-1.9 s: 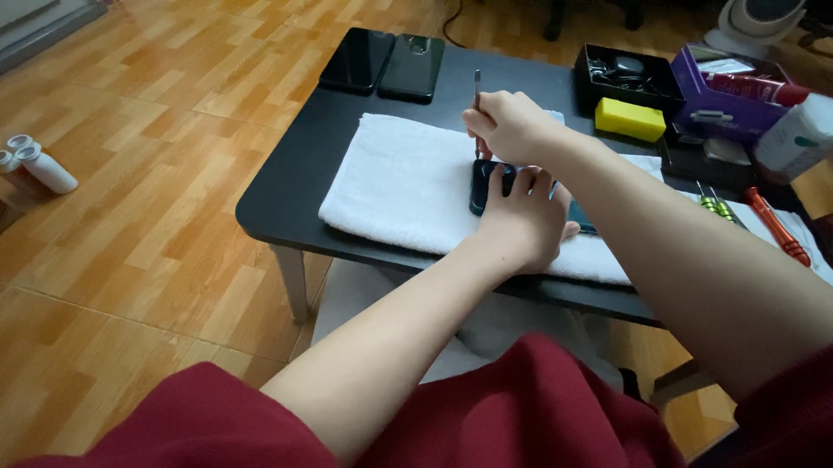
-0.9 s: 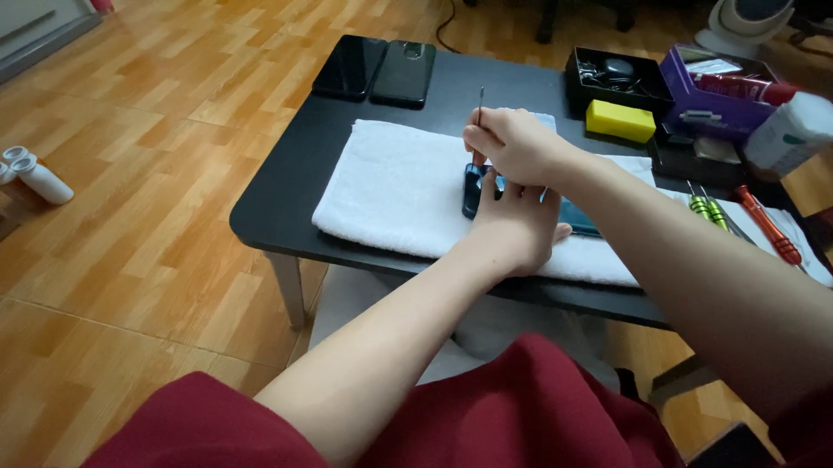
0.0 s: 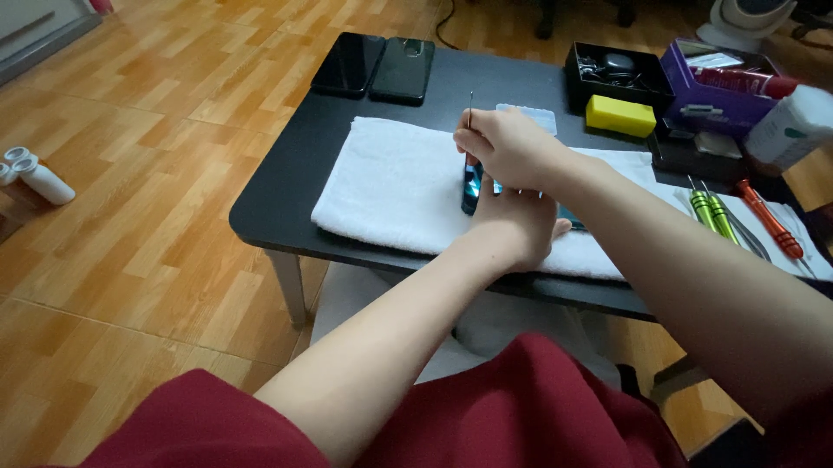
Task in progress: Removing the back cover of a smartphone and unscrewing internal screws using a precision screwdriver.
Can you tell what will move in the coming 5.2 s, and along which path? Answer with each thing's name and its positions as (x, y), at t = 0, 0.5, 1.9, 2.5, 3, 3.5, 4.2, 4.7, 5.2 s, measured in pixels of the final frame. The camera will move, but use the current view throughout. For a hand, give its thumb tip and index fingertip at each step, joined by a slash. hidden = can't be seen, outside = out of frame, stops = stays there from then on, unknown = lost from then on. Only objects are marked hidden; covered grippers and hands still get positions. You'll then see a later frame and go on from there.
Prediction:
thin metal pry tool: (469, 131) (467, 148) (476, 155) (479, 157) (482, 158) (481, 160) (482, 166) stops
right hand: (460, 131)/(459, 150) (461, 150)/(459, 171) (467, 155)/(465, 175) (467, 158)/(467, 178) (470, 158)/(470, 176) (470, 159)/(467, 177) (468, 168)/(473, 185) stops

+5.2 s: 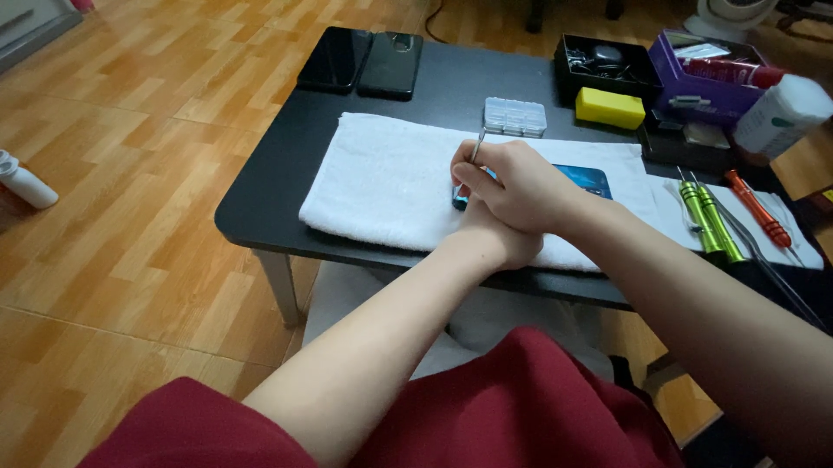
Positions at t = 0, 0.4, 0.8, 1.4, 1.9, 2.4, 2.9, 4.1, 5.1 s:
thin metal pry tool: (471, 161) (469, 166) (534, 137) (644, 154) (655, 159) (679, 185) (678, 190) (598, 169) (660, 163)
left hand: (539, 222)/(534, 198) (539, 223)/(536, 199) (540, 220)/(540, 194) (560, 205)/(544, 188) (566, 204)/(542, 192) (566, 205)/(542, 192) (565, 206)/(544, 192) stops
right hand: (455, 164)/(460, 182) (460, 168)/(460, 184) (526, 128)/(509, 143) (641, 141)/(613, 155) (650, 147)/(643, 144) (679, 163)/(656, 182) (669, 172)/(641, 193) (587, 155)/(583, 170) (666, 146)/(635, 163)

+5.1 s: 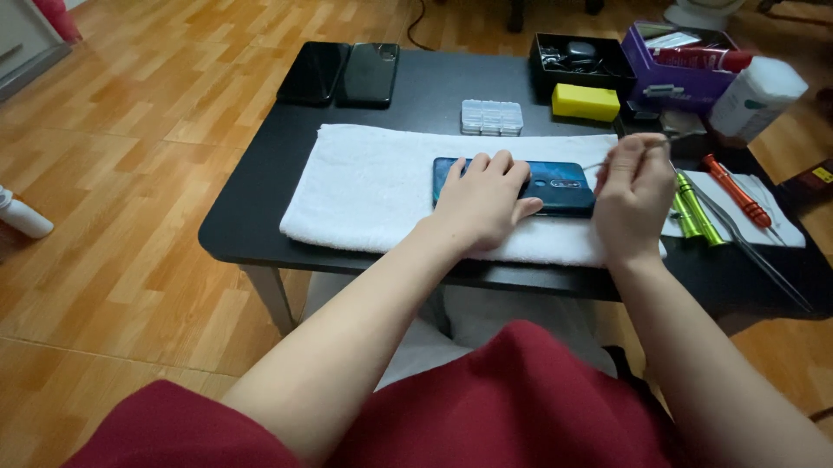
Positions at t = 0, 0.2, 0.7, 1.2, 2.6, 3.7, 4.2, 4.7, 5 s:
thin metal pry tool: (631, 152) (642, 154) (610, 169) (602, 171) (645, 167) (641, 166) stops
smartphone back cover: (513, 186) (514, 183) (513, 178) (513, 175) (523, 138) (522, 131) (519, 130) (516, 115) (506, 94)
left hand: (538, 197)/(524, 184) (541, 195)/(525, 185) (547, 182)/(526, 180) (548, 173)/(526, 178) (553, 89)/(529, 122) (582, 101)/(545, 102) (534, 128)/(505, 122) (529, 110)/(493, 117) (510, 87)/(498, 99)
right hand: (635, 135)/(608, 153) (642, 142)/(617, 169) (602, 151)/(588, 171) (591, 148)/(581, 166) (645, 153)/(615, 173) (635, 155)/(607, 173) stops

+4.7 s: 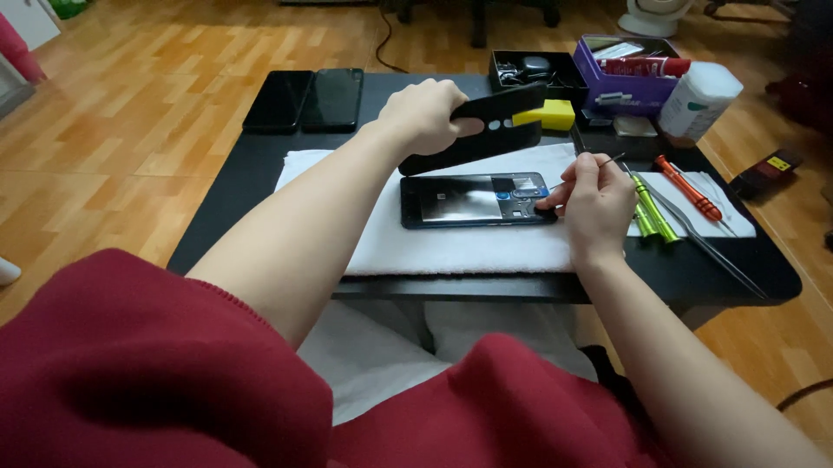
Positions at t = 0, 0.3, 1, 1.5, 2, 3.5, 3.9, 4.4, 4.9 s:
thin metal pry tool: (587, 173) (586, 171) (586, 171) (584, 173) (583, 171) (582, 173) (582, 173) (606, 159) (700, 123)
smartphone back cover: (472, 130) (460, 111) (397, 97) (373, 112) (397, 137) (387, 103) stops
left hand: (483, 125)/(450, 133) (462, 105)/(453, 116) (394, 86)/(394, 106) (370, 97)/(364, 101) (378, 128)/(384, 95) (381, 142)/(389, 151) (388, 141)/(390, 134) (444, 132)/(432, 113) (471, 198)/(463, 167)
right hand: (584, 158)/(563, 181) (581, 160)/(563, 180) (581, 157)/(562, 179) (580, 163)/(556, 183) (579, 161)/(553, 182) (577, 163)/(553, 182) (577, 164)/(553, 183) (605, 150)/(607, 145) (691, 142)/(700, 124)

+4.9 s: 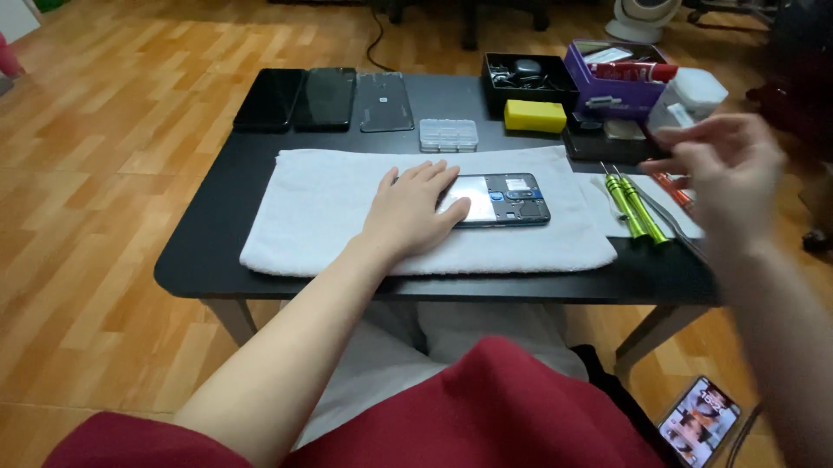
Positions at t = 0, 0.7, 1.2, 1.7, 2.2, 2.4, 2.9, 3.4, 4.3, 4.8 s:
thin metal pry tool: (690, 130) (696, 200) (681, 204) (668, 208) stops
red-orange precision screwdriver: (674, 191) (674, 191) (674, 191) (674, 191) (674, 191) (674, 191) (674, 191) (669, 192) (574, 129) (584, 154)
left hand: (466, 200)/(458, 169) (462, 199)/(456, 173) (462, 198)/(456, 173) (431, 156)/(428, 128) (280, 140)/(319, 117) (284, 139)/(322, 116) (290, 138)/(331, 115) (301, 137)/(351, 114) (487, 224)/(446, 164) (489, 230)/(448, 146)
right hand: (681, 148)/(690, 130) (692, 199)/(678, 185) (670, 205)/(649, 194) (688, 104)/(693, 63) (625, 181)/(636, 197) (689, 178)/(682, 179) (674, 204)/(689, 208) (671, 212)/(696, 209) (549, 104)/(550, 117) (590, 115)/(566, 131)

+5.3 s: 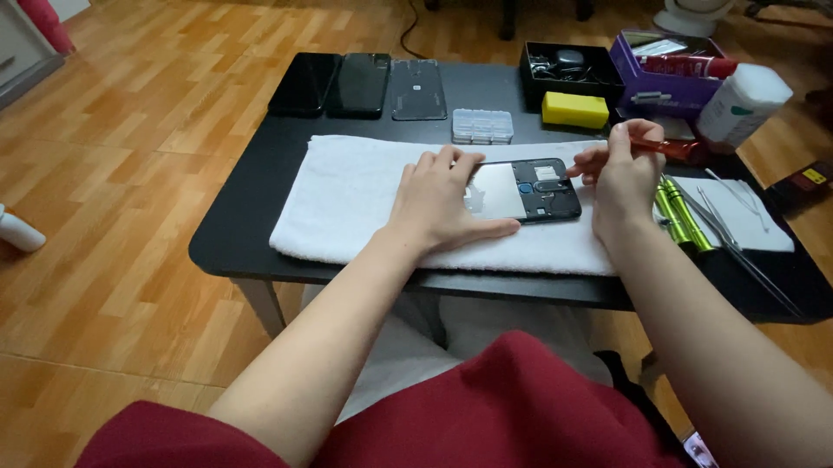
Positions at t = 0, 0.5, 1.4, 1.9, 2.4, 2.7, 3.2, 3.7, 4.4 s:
blue smartphone body: (501, 192) (488, 195) stops
red-orange precision screwdriver: (647, 147) (657, 148) (661, 139) (672, 143) (679, 144) (656, 140) (634, 140) (611, 126) (609, 127)
left hand: (518, 227)/(479, 158) (498, 228)/(486, 165) (459, 136)/(462, 138) (456, 118)/(470, 113) (464, 123)/(470, 117) (477, 116)/(473, 104) (504, 178)/(510, 172) stops
right hand: (624, 124)/(617, 124) (617, 126)/(610, 125) (601, 130)/(579, 133) (635, 116)/(602, 109) (659, 116)/(591, 140) (649, 111)/(576, 153) (568, 128)/(566, 149) (556, 129)/(560, 146) (551, 129)/(559, 145)

